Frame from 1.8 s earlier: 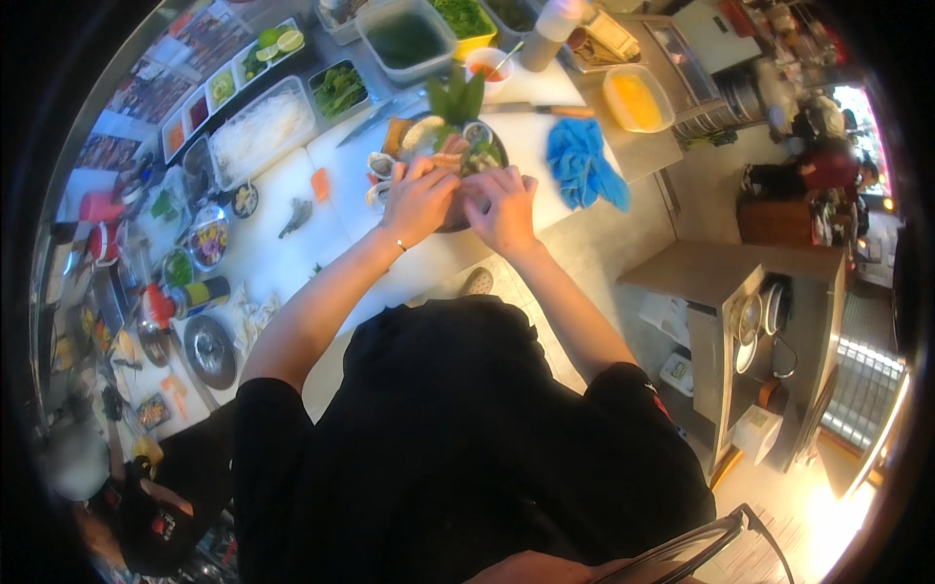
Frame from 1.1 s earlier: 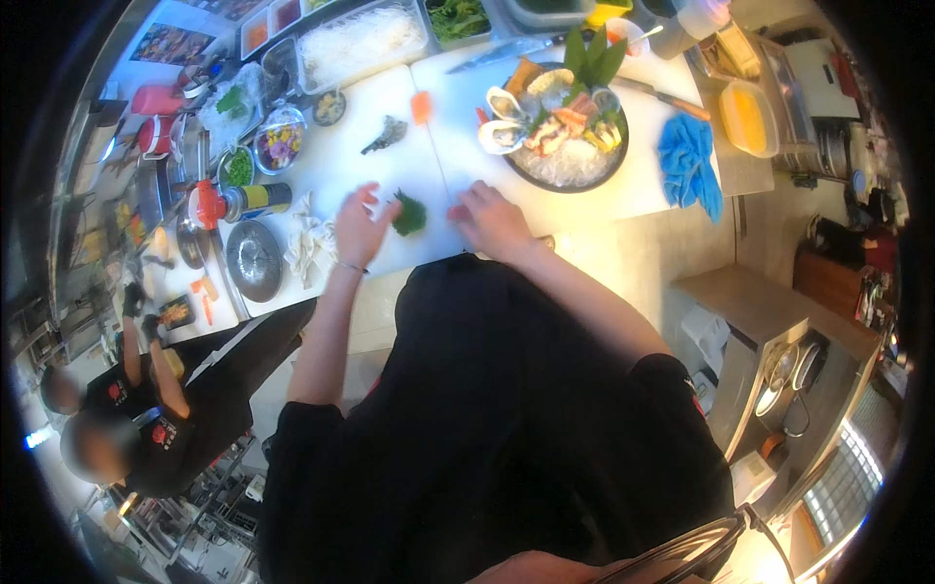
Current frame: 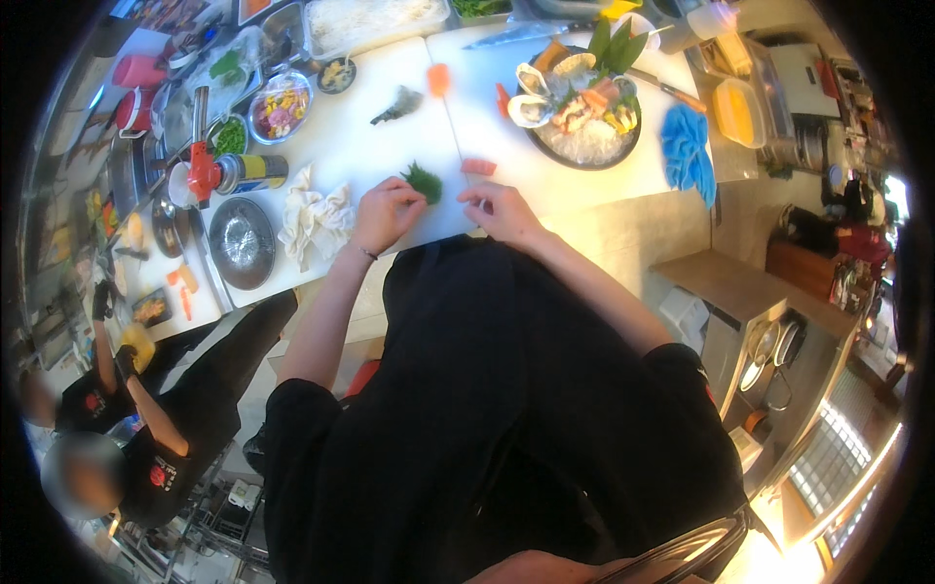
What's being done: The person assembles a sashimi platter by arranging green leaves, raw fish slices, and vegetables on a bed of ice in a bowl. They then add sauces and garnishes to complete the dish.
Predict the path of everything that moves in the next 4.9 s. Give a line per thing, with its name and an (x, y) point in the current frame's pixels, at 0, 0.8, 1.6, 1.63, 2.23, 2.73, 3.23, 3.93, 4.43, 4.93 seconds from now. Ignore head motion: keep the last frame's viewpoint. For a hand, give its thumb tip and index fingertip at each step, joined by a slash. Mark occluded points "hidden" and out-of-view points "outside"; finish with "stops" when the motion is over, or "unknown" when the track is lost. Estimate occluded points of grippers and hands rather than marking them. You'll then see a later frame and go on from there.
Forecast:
single green shiso leaf: (419, 181) (620, 132) (606, 122) stops
red-orange seafood strips: (503, 99) hidden hidden hidden hidden (416, 141) (412, 140) (561, 152) (572, 166) (585, 44)
left hand: (421, 206)/(421, 198) (594, 154)/(597, 143) (556, 122)/(563, 92) (535, 109)/(539, 81) (492, 112)/(500, 105) (413, 151)/(419, 122) (404, 160)/(393, 148) (526, 150)/(529, 141) (555, 178)/(554, 168) (564, 58)/(560, 49)
right hand: (468, 211)/(461, 200) (612, 148)/(597, 155) (595, 140)/(599, 133) (594, 143)/(598, 136) (516, 194)/(512, 184) (445, 160)/(442, 139) (418, 151)/(422, 142) (553, 166)/(553, 148) (565, 179)/(569, 168) (575, 60)/(576, 53)

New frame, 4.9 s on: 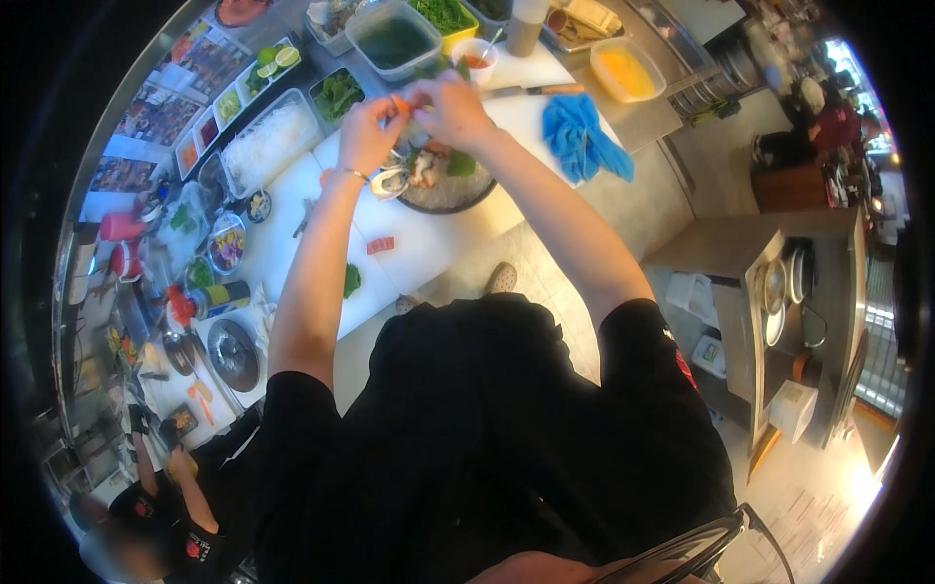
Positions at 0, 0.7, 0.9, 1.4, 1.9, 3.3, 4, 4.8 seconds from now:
red-orange seafood strips: (402, 105) (411, 134) (407, 135) (403, 133) (409, 129) (407, 134) (401, 134) (446, 146)
left hand: (407, 121)/(402, 115) (414, 145)/(408, 136) (417, 142)/(409, 132) (408, 147)/(395, 125) (409, 144)/(392, 118) (400, 145)/(380, 126) (404, 152)/(389, 133) (439, 160)/(437, 144)
right hand: (416, 118)/(415, 111) (425, 128)/(422, 126) (423, 133)/(422, 126) (419, 140)/(412, 131) (424, 135)/(416, 133) (455, 132)/(454, 124) (421, 142)/(422, 132) (458, 161)/(456, 147)

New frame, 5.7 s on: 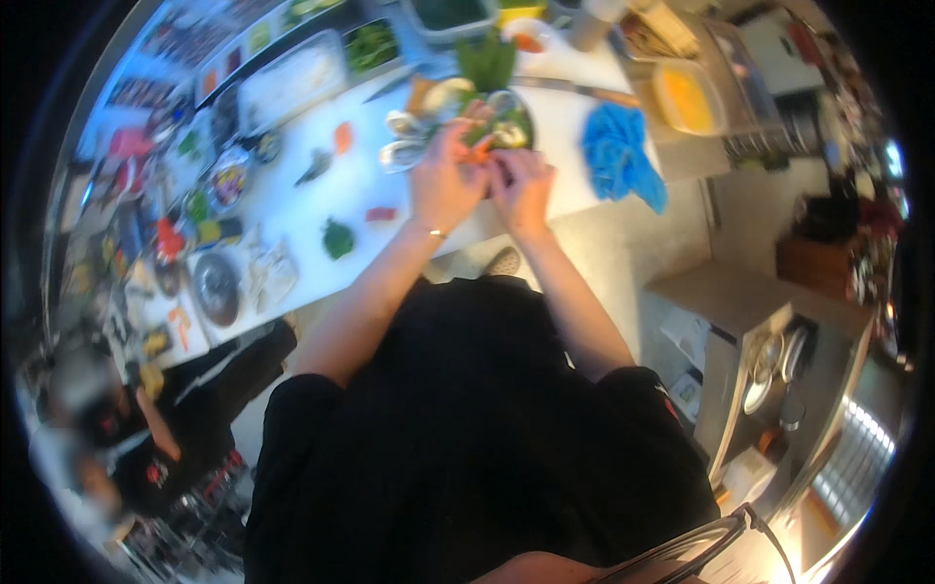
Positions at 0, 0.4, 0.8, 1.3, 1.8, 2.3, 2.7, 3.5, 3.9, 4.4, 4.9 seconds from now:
orange salmon slices: (342, 139) (342, 139) (355, 133) (355, 197) (350, 197) (401, 199) (435, 175) stops
pink-red tuna slices: (381, 215) (381, 215) (381, 215) (381, 215) (381, 215) (381, 215) (381, 215) (381, 215) (387, 219) (471, 182) (462, 182)
left hand: (480, 163)/(470, 126) (421, 181)/(402, 153) (355, 142)/(351, 126) (352, 203)/(359, 181) (343, 195)/(346, 181) (401, 202)/(403, 189) (432, 183)/(436, 166) (399, 167)/(396, 149) (363, 219)/(360, 208) (452, 200)/(442, 175) (443, 187)/(449, 156)
right hand: (490, 166)/(493, 157) (467, 204)/(469, 191) (384, 231)/(372, 217) (360, 216)/(362, 187) (359, 213)/(350, 186) (407, 215)/(412, 193) (446, 186)/(455, 174) (429, 209)/(433, 199) (380, 224)/(379, 215) (472, 196)/(483, 183) (474, 190)/(477, 187)

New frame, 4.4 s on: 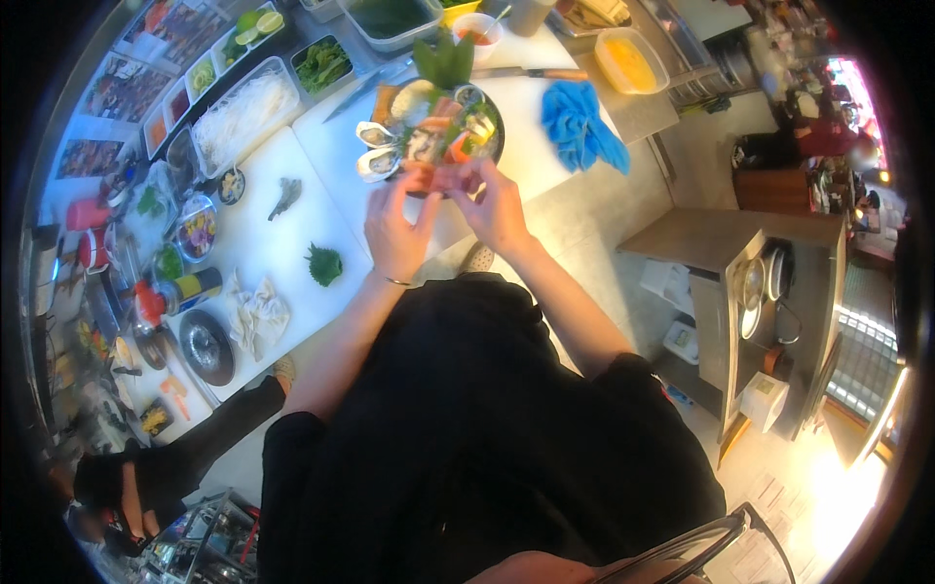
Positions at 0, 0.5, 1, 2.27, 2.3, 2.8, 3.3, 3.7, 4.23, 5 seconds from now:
grey raw shrimp: (285, 193) (285, 193) (285, 193) (315, 220) (319, 225) (409, 237) (481, 145) (484, 151) (489, 151) (477, 164)
left hand: (435, 199)/(420, 177) (421, 189)/(424, 157) (421, 183)/(426, 162) (315, 227)/(322, 224) (319, 229)/(327, 225) (405, 249)/(408, 231) (476, 160)/(475, 140) (480, 169)/(472, 134) (462, 174)/(454, 142) (447, 188)/(437, 169)
right hand: (452, 192)/(461, 177) (453, 186)/(456, 182) (448, 181)/(450, 173) (334, 228)/(327, 220) (336, 234)/(328, 226) (424, 235)/(419, 216) (493, 157)/(483, 144) (490, 161)/(479, 149) (488, 162)/(485, 142) (459, 167)/(468, 157)

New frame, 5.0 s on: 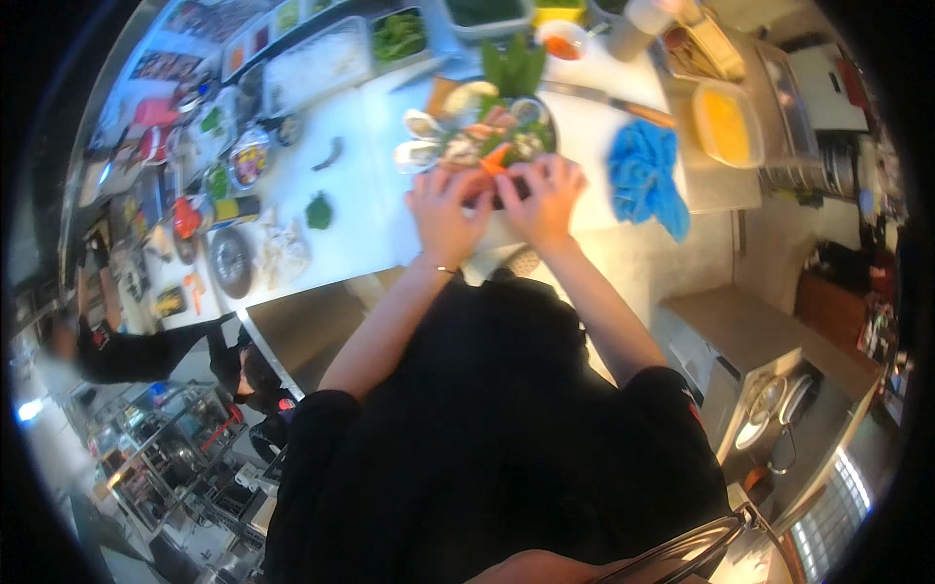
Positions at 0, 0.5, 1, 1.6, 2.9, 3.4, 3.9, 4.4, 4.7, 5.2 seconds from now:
stack of green shiso leaves: (318, 212) (318, 212) (318, 212) (318, 212) (318, 212) (318, 212) (324, 208) (380, 63) (376, 45) hidden
grey raw shrimp: (332, 155) (332, 155) (386, 172) (482, 209) (513, 191) (512, 183) (516, 189) stops
blue cloth: (647, 177) (647, 177) (647, 177) (647, 177) (647, 177) (647, 177) (641, 180) (411, 214) (383, 172) (347, 232)
left hand: (484, 196)/(478, 176) (481, 198)/(482, 172) (353, 151)/(349, 146) (483, 211)/(471, 203) (501, 197)/(498, 161) (501, 197)/(503, 180) (331, 214)/(318, 208) (386, 68)/(372, 59) (379, 77)/(368, 60) (362, 226)/(353, 212)
right hand: (502, 180)/(514, 172) (514, 182)/(525, 177) (396, 227)/(394, 211) (490, 231)/(497, 223) (521, 182)/(528, 176) (516, 187)/(524, 179) (633, 195)/(642, 180) (408, 225)/(413, 204) (367, 190)/(374, 160) (295, 53)/(296, 47)

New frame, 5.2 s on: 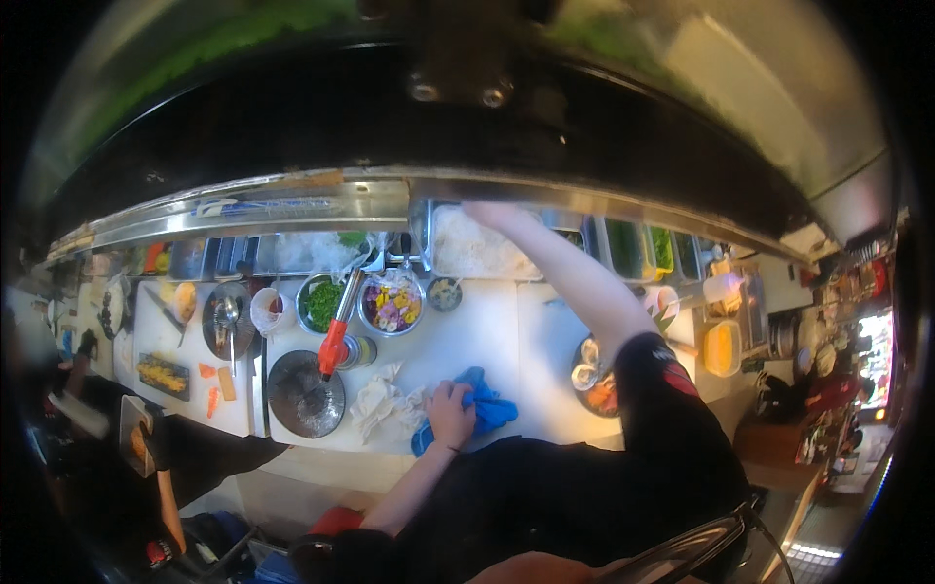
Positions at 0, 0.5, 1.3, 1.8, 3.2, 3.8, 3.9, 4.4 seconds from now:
left hand: (473, 405)/(470, 391) (479, 400)/(474, 392) (486, 398)/(479, 389) (487, 397)/(480, 389) (472, 398)/(467, 380) (600, 360)/(590, 314) (598, 363)/(588, 318) (594, 369)/(585, 339)
right hand: (461, 208)/(459, 200) (458, 193)/(459, 187) (521, 186)/(520, 182) (538, 189)/(537, 186) (606, 287)/(602, 282) (614, 341)/(610, 319) (609, 345)/(603, 324) (601, 349)/(590, 334)

